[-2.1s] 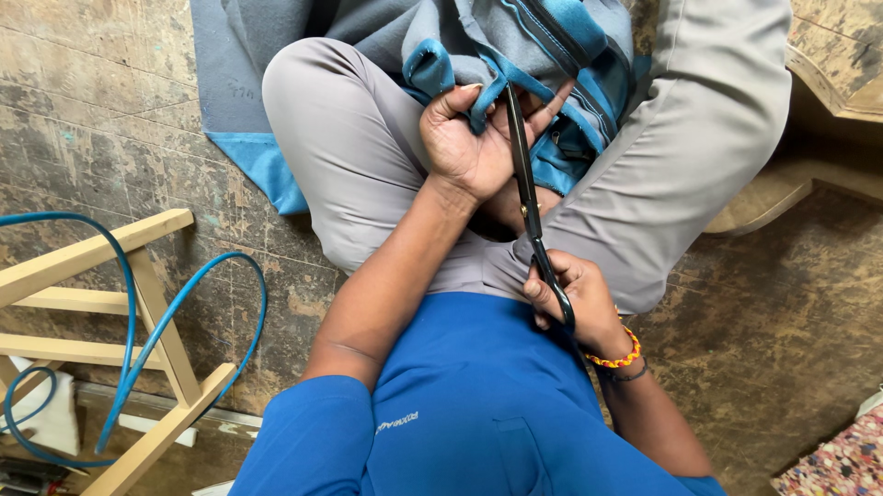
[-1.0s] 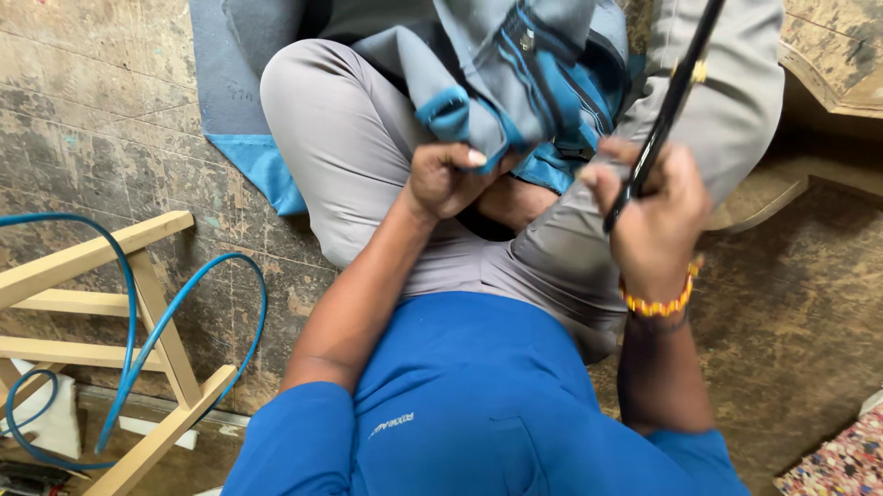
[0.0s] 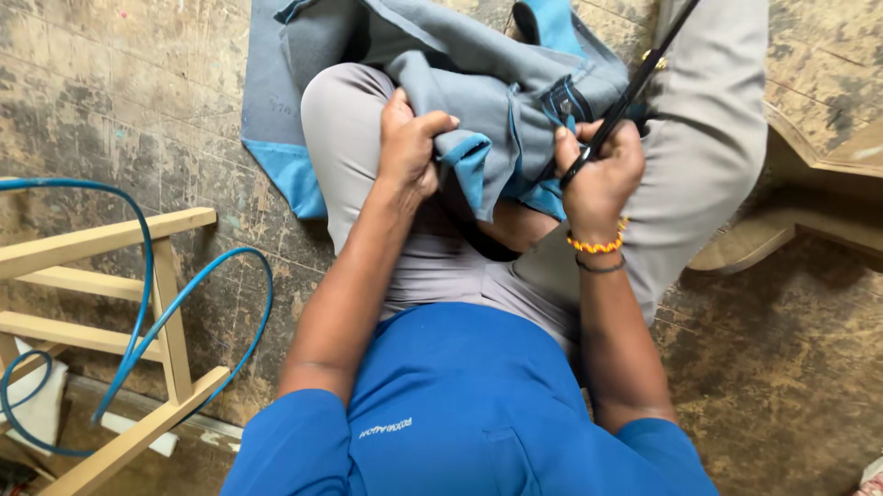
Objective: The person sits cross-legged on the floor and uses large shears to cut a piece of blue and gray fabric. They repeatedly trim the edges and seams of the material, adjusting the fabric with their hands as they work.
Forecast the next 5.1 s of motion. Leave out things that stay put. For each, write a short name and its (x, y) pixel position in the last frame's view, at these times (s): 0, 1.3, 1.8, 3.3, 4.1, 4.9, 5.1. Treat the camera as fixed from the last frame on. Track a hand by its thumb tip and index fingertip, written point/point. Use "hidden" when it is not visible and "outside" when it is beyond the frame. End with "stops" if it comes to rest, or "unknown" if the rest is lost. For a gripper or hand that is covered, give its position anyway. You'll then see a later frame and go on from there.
large black shears: (643, 74) (614, 72) (617, 68) (539, 247) stops
blue and gray fabric: (490, 96) (492, 94) (496, 93) (510, 85) (508, 90) stops
left hand: (452, 117)/(442, 81) (517, 156)/(504, 113) (503, 157)/(498, 131) (513, 116)/(507, 79) (511, 121)/(506, 85) (509, 124)/(507, 96) (507, 124)/(505, 94)
right hand: (559, 127)/(581, 133) (545, 117)/(565, 120) (547, 119)/(567, 121) (536, 317)/(539, 316) stops

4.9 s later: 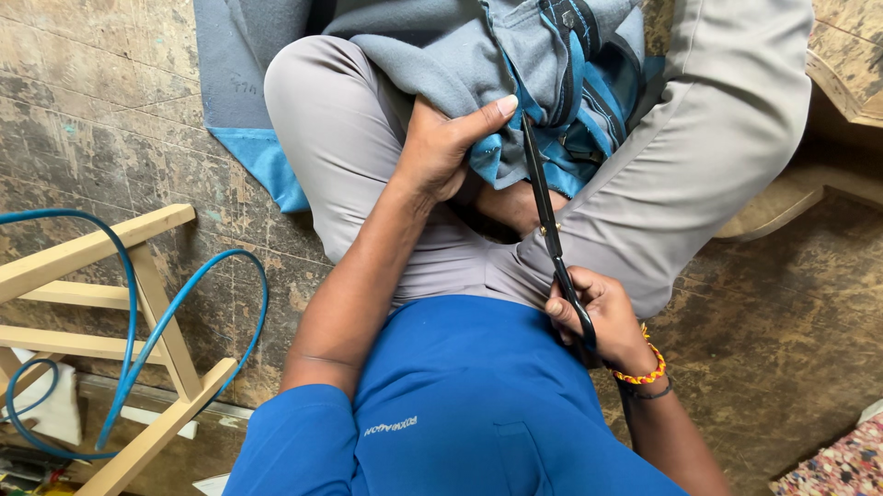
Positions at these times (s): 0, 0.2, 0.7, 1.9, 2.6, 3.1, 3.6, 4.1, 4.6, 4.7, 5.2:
large black shears: (550, 234) (549, 234) (549, 231) (557, 231) (525, 46) (572, 51) (615, 82) (542, 233) stops
blue and gray fabric: (504, 66) (502, 66) (499, 65) (498, 66) (486, 59) (494, 58) (502, 49) (500, 44) (492, 48) stops
left hand: (508, 106)/(504, 69) (506, 107)/(502, 65) (499, 105)/(501, 66) (497, 102)/(507, 84) (484, 145)/(495, 101) (507, 126)/(496, 91) (494, 75)/(495, 72) (499, 73)/(501, 67) (494, 78)/(497, 67) (493, 76)/(497, 66) (489, 77)/(498, 78)
right hand: (547, 303)/(554, 306) (545, 301)/(553, 308) (548, 308)/(556, 307) (550, 300)/(562, 305) (511, 127)/(539, 119) (515, 131)/(536, 124) (549, 169)/(569, 170) (537, 313)/(545, 305) (535, 306)/(543, 302) stops

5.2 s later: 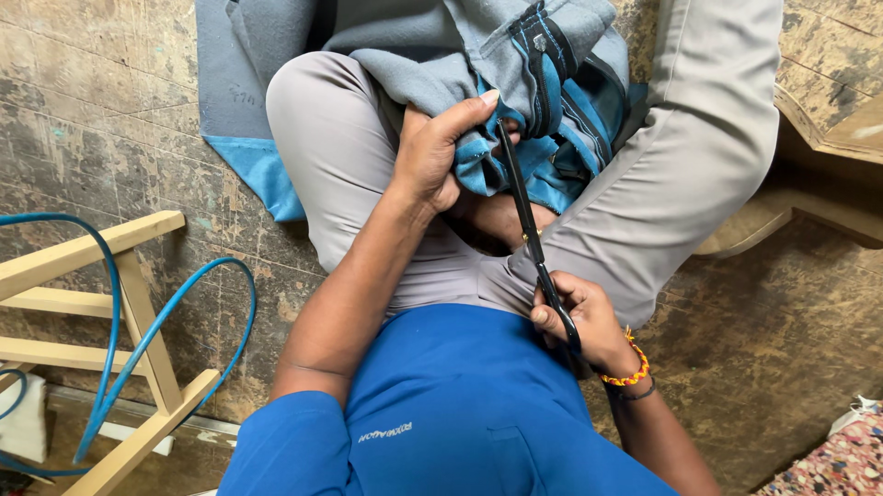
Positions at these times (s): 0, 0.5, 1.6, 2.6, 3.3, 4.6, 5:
left hand: (488, 98)/(496, 99) (489, 100)/(493, 98) (495, 104)/(495, 90) (486, 118)/(501, 119) (485, 119)/(499, 118) (477, 114)/(497, 116) (476, 114)/(494, 115)

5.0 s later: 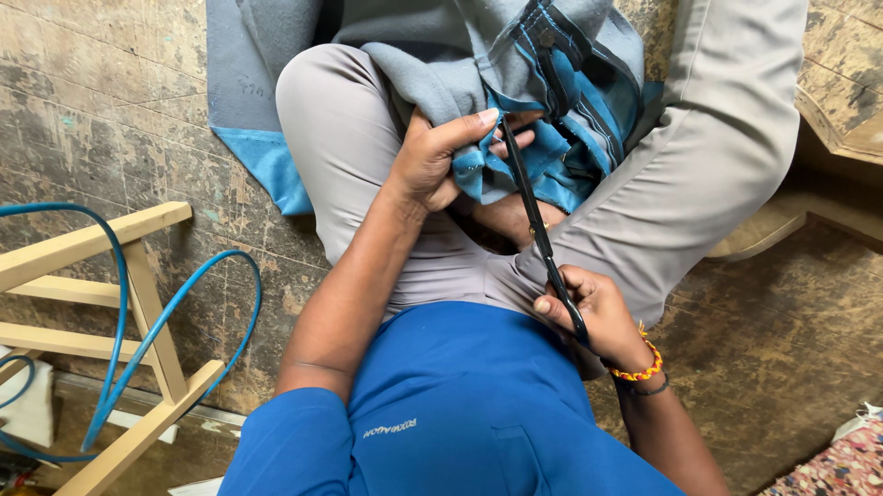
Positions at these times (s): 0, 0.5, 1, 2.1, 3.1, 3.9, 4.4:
large black shears: (539, 234) (541, 228) (625, 146) outside (536, 208) (529, 202) (523, 202)
blue and gray fabric: (497, 72) (496, 71) (502, 69) (495, 37) (503, 43) (500, 38) (498, 36)
left hand: (491, 111)/(508, 112) (489, 117)/(507, 117) (500, 119)/(490, 89) (504, 74)/(501, 60) (502, 54)/(501, 34) (501, 59)/(503, 45) (500, 57)/(505, 41)
right hand: (538, 304)/(553, 310) (538, 304)/(552, 304) (567, 216)/(596, 211) (529, 61)/(555, 52) (530, 282)/(534, 284) (520, 268)/(528, 273) (519, 270)/(524, 278)

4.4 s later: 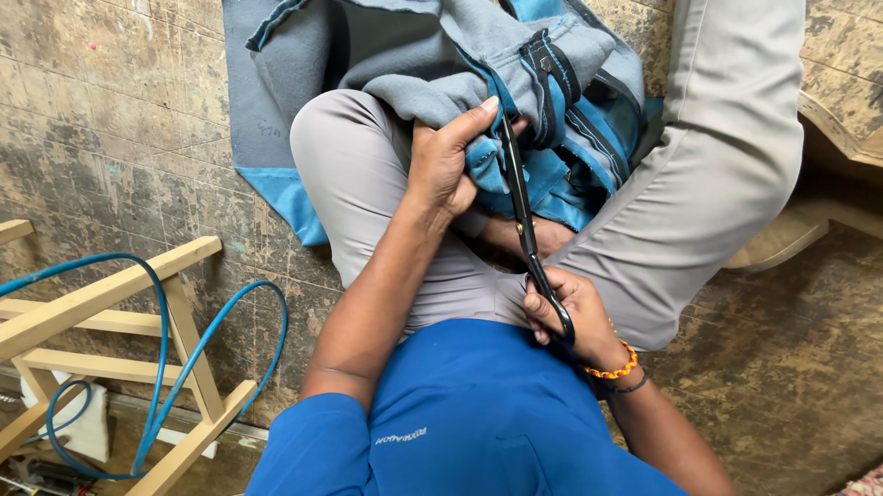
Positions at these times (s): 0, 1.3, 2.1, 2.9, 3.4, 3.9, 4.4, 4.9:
large black shears: (526, 230) (526, 231) (524, 229) (528, 231) (527, 232) (529, 234) (586, 92) (518, 51)
blue and gray fabric: (486, 83) (483, 83) (486, 82) (485, 84) (487, 84) (484, 84) (482, 94) (472, 98)
left hand: (489, 102)/(493, 85) (484, 106)/(494, 98) (488, 103)/(499, 94) (487, 105)/(501, 89) (490, 105)/(505, 94) (480, 105)/(499, 94) (479, 126)/(483, 119) (467, 131)/(481, 141)
right hand: (525, 298)/(531, 305) (523, 299)/(535, 309) (519, 296)/(527, 308) (527, 301)/(536, 312) (521, 300)/(530, 309) (529, 306)/(540, 316) (524, 177)/(556, 156) (496, 142)/(524, 127)

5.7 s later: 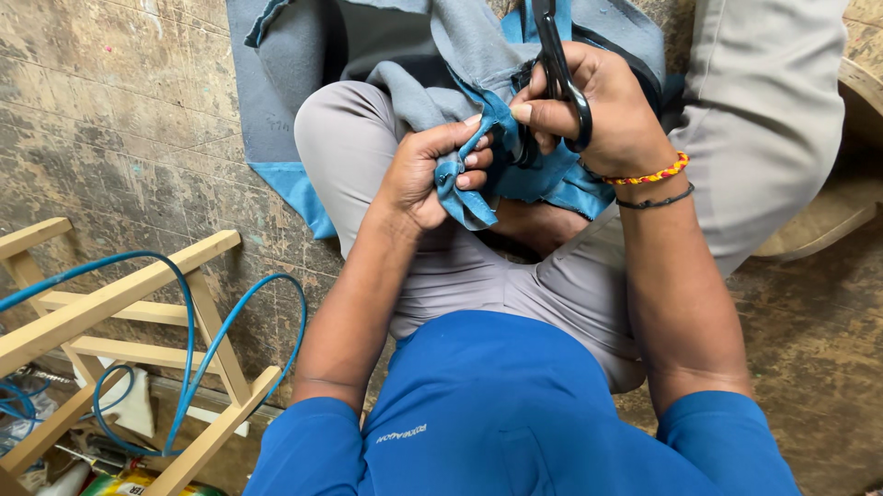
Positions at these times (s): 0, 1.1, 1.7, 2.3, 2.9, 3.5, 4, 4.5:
large black shears: (548, 30) outside (599, 74) (688, 443) (718, 249) (746, 67) outside outside
blue and gray fabric: (476, 85) (482, 87) (521, 140) (487, 193) (435, 186) (490, 115) (507, 38) outside
left hand: (470, 118)/(480, 133) (483, 126)/(481, 90) (563, 113)/(541, 107) (503, 131)/(467, 125) (469, 7)/outside (536, 113)/(515, 65) (550, 111)/(512, 66) outside
right hand: (520, 112)/(535, 96) (499, 97)/(520, 84) (526, 128)/(546, 112) (587, 465)/(610, 442) outside (634, 155)/(666, 146) (557, 105)/(590, 103) outside

